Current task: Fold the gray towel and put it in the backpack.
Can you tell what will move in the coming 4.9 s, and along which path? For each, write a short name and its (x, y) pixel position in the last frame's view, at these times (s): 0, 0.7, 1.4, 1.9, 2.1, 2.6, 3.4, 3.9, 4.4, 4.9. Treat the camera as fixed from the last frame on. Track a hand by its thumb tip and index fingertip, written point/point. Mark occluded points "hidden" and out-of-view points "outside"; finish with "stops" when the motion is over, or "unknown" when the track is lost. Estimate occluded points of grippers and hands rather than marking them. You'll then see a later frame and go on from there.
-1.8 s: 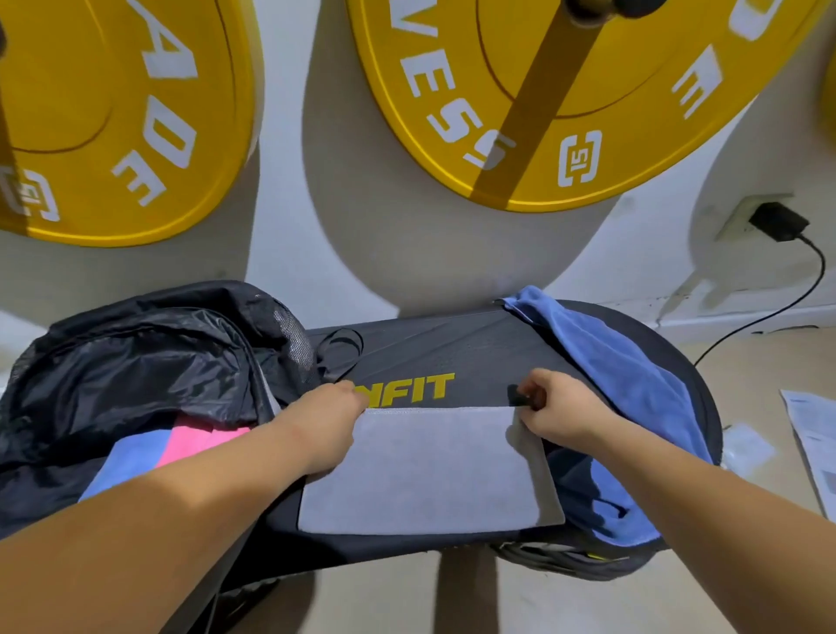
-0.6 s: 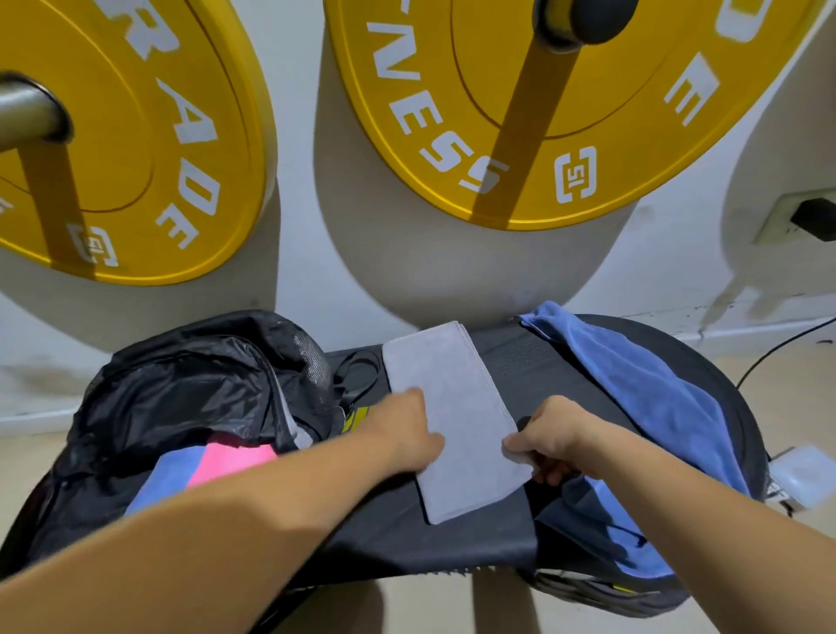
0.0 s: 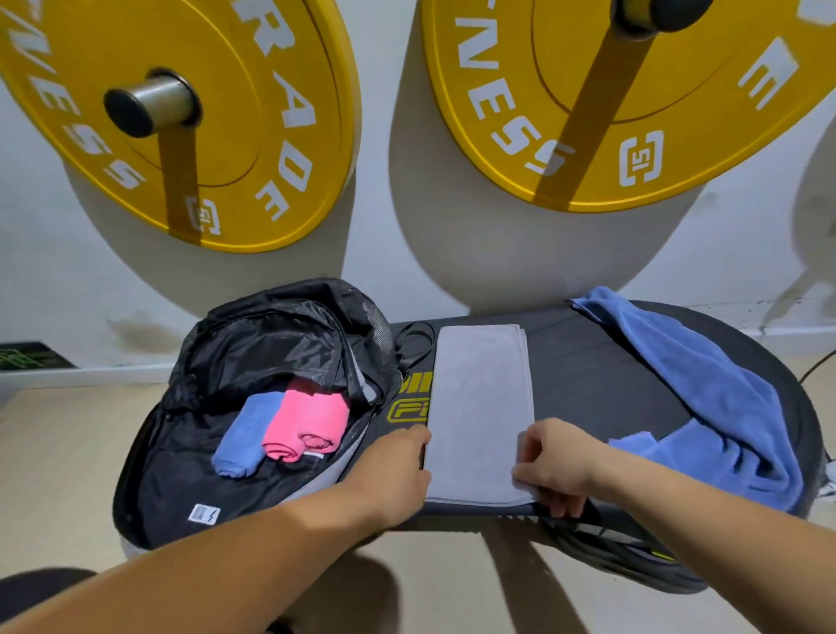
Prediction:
gray towel: (481, 414) (471, 404) (466, 408) (468, 407) (468, 417) (467, 413) (460, 427) (462, 425) (456, 439) (457, 436)
left hand: (429, 468)/(428, 439) (432, 465)/(434, 467) (419, 482)/(435, 489) (422, 467)/(442, 456) (422, 465)/(437, 459) (431, 480)/(438, 472) (418, 450)/(419, 449) (426, 473)/(444, 457) (420, 454)/(419, 442) (417, 478)/(440, 458)
right hand: (529, 475)/(529, 477) (522, 515)/(499, 482) (530, 485)/(516, 474) (522, 477)/(514, 472) (515, 457)/(523, 460) (520, 477)/(519, 475) (508, 442)/(513, 436) (523, 486)/(507, 457) (504, 433)/(512, 432) (521, 467)/(504, 443)

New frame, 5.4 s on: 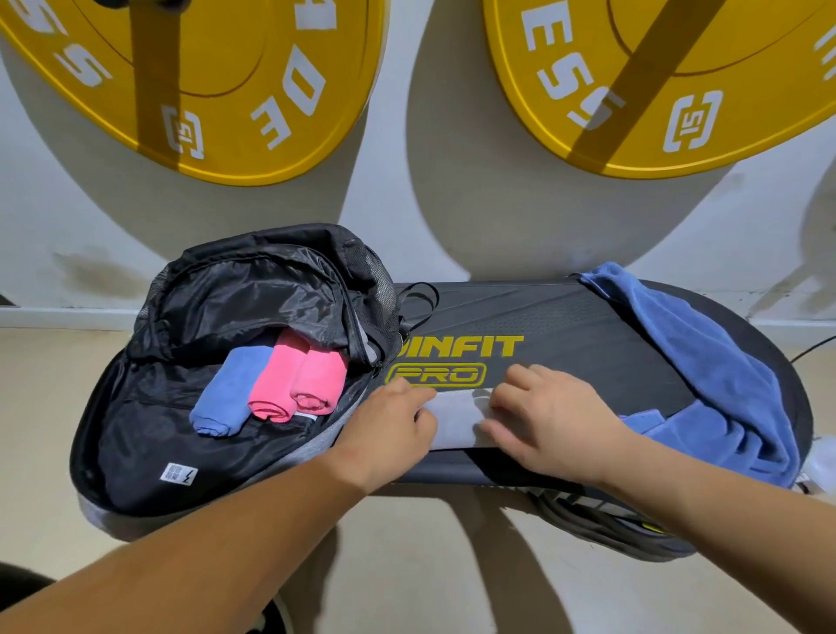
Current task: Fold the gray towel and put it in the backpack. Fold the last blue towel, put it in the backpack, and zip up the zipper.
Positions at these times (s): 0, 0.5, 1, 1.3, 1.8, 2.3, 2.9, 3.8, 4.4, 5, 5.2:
gray towel: (460, 418) (460, 414) (471, 435) (425, 449) (189, 377) (182, 400) (185, 389) stops
blue towel: (718, 382) (718, 382) (718, 382) (718, 382) (718, 382) (718, 382) (718, 382) (762, 393) (729, 388) (572, 477) (364, 552)
left hand: (420, 411)/(428, 405) (447, 419)/(443, 397) (469, 463)/(439, 425) (412, 470)/(390, 426) (185, 394)/(187, 344) (167, 409)/(166, 384) (261, 345)/(257, 303) (569, 411)/(561, 360) (501, 434)/(515, 392) (484, 429)/(499, 380) (540, 409)/(507, 396)
right hand: (487, 424)/(508, 411) (487, 403)/(499, 395) (500, 437)/(508, 416) (448, 448)/(451, 418) (241, 337)/(249, 309) (277, 342)/(290, 328) (304, 306)/(334, 306) (632, 451)/(639, 419) (634, 437)/(634, 433) (537, 388)/(563, 408) (489, 345)/(502, 366)

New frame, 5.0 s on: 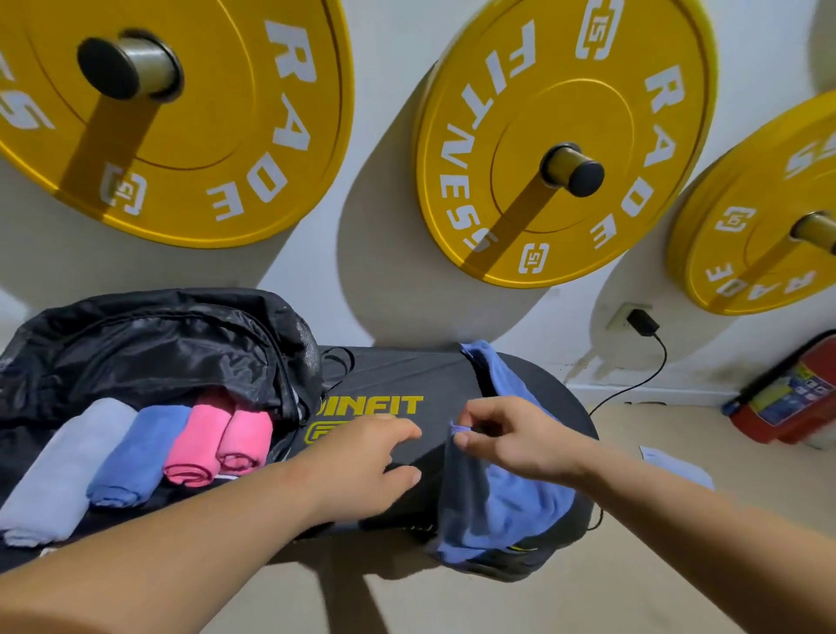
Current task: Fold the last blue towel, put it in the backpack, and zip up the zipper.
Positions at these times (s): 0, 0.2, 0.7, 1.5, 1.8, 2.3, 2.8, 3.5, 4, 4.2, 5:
blue towel: (507, 477) (467, 494) (444, 491) (534, 441) (560, 466) (527, 459) (488, 441) (481, 448) (496, 449) (496, 450) (487, 456)
left hand: (422, 468)/(428, 431) (473, 447)/(452, 441) (438, 441)/(452, 413) (452, 453)/(421, 453) (421, 467)/(402, 476) (455, 413)/(461, 414) (380, 446)/(366, 446) (430, 412)/(449, 396) (442, 395)/(451, 393) (439, 397)/(452, 395) (434, 401)/(450, 398)
right hand: (456, 436)/(474, 449) (446, 407)/(456, 420) (470, 422)/(454, 426) (531, 408)/(527, 423) (602, 380)/(603, 407) (462, 416)/(477, 423) (561, 373)/(569, 382) (452, 388)/(446, 403) (453, 391)/(455, 400) (456, 393)/(459, 403) (461, 418)/(443, 400)

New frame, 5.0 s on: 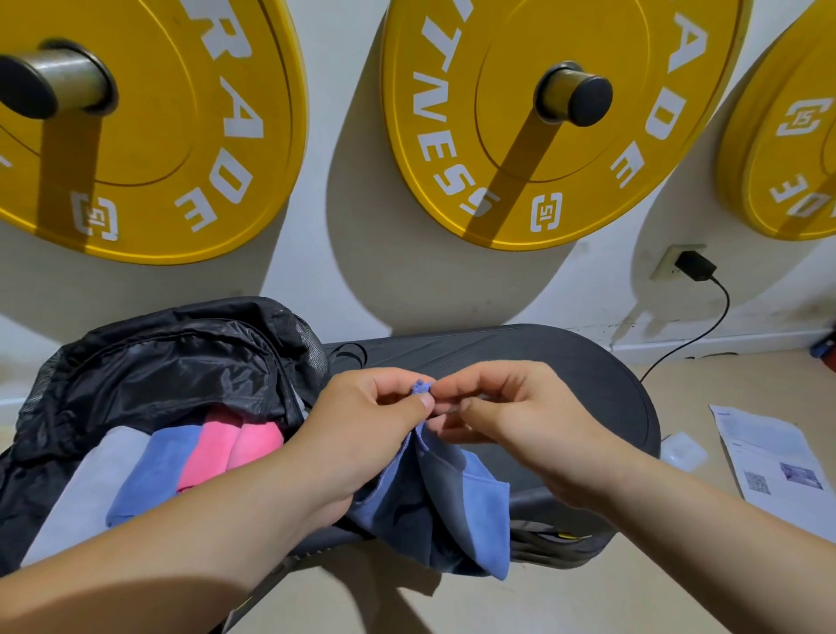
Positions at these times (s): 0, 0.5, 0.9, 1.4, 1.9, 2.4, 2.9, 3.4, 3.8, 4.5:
blue towel: (434, 494) (409, 474) (413, 442) (441, 376) (447, 385) (446, 390) (446, 486) (446, 463) (446, 464) (456, 404)
left hand: (428, 399)/(446, 393) (396, 314)/(416, 316) (340, 312)/(359, 308) (303, 292)/(319, 290) (314, 285)/(328, 283) (321, 402)/(333, 409) (318, 486)/(330, 495) (340, 407)/(354, 408) (369, 432)/(368, 407) (409, 314)/(415, 289)
right hand: (462, 414)/(435, 397) (421, 447)/(420, 413) (503, 455)/(527, 455) (577, 338)/(545, 340) (580, 298)/(578, 305) (568, 413)/(576, 419) (566, 492)/(578, 503) (533, 420)/(537, 424) (508, 420)/(524, 420) (505, 441)/(517, 428)

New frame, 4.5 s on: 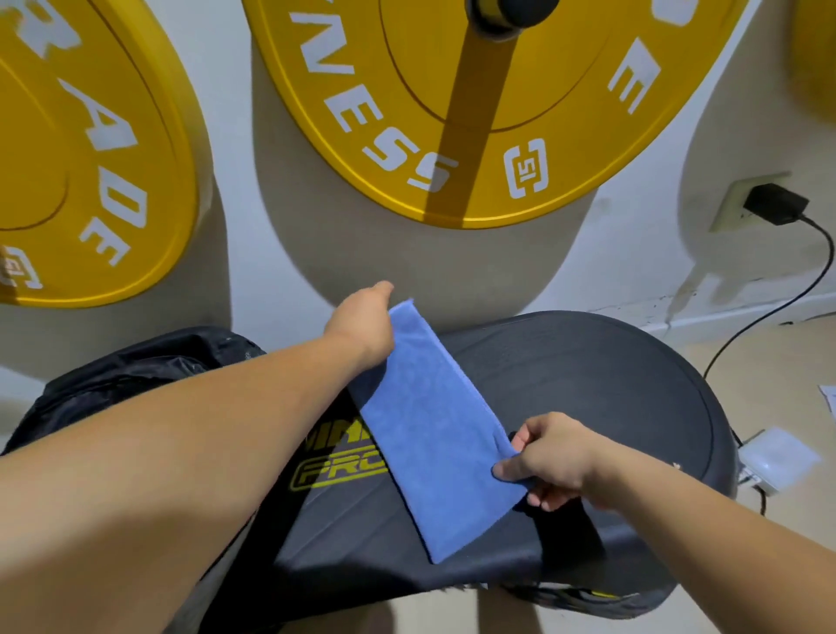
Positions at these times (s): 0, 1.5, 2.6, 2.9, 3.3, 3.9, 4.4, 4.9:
blue towel: (438, 431) (427, 452) (427, 456) (434, 469) (430, 466) (425, 475) (427, 469) (416, 495)
left hand: (376, 323)/(385, 291) (387, 531)/(390, 538) (377, 526)/(386, 512) (376, 519)/(378, 520) (382, 560)/(399, 539) (376, 517)/(374, 518) (400, 532)/(406, 527) (379, 519)/(385, 513)
right hand: (501, 478)/(516, 459) (479, 530)/(477, 526) (485, 503)/(480, 505) (492, 513)/(501, 517) (490, 567)/(493, 549) (478, 494)/(483, 488) (492, 546)/(498, 532) (459, 498)/(472, 496)

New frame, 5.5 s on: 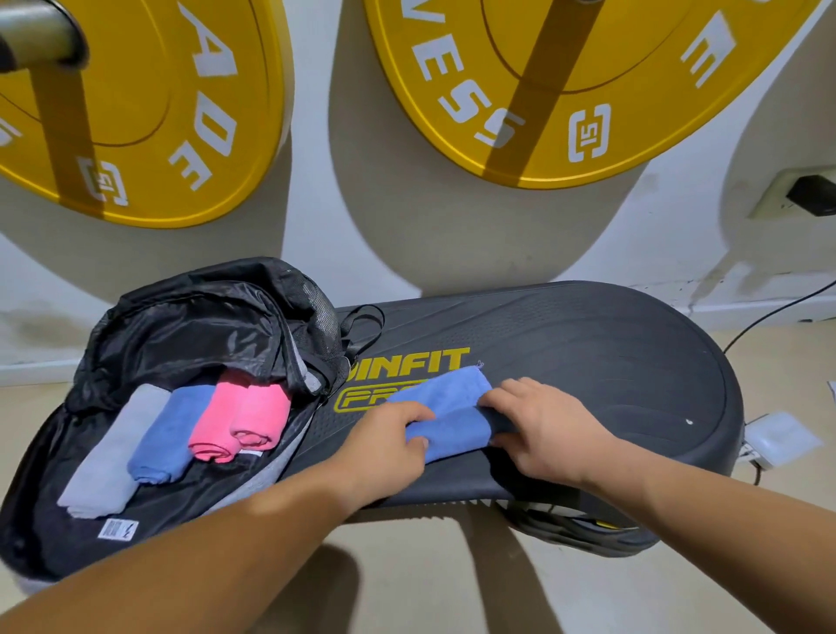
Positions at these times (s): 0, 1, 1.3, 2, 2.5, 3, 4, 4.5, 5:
gray towel: (112, 451) (112, 451) (112, 451) (112, 451) (112, 451) (112, 451) (112, 451) (123, 418) (127, 378)
blue towel: (447, 414) (434, 433) (440, 437) (293, 422) outside (68, 439) (60, 455) stops
black and gray backpack: (176, 421) (176, 421) (176, 421) (176, 421) (176, 421) (176, 421) (152, 427) (167, 430) (133, 429)
rolled blue towel: (170, 434) (170, 434) (170, 434) (170, 434) (170, 434) (170, 434) (201, 381) (199, 416) (221, 360)
rolled pink towel: (219, 420) (219, 420) (219, 420) (219, 420) (219, 420) (219, 420) (214, 372) (186, 376) (186, 376)
rolled pink towel: (261, 416) (261, 416) (261, 416) (261, 416) (261, 416) (261, 416) (251, 364) (234, 368) (217, 372)
left hand: (415, 437)/(432, 430) (417, 445)/(403, 428) (430, 449)/(421, 434) (283, 431)/(294, 419) (7, 460)/outside (57, 449)/(42, 476) (229, 414)/(233, 389) (170, 463)/(175, 442) (193, 387)/(190, 369)
right hand: (494, 440)/(484, 410) (452, 409)/(459, 398) (455, 416)/(460, 403) (313, 428)/(315, 399) (147, 392)/(167, 359) (215, 384)/(224, 359) (215, 317)/(240, 326) (194, 350)/(206, 346) (160, 304)/(180, 311)

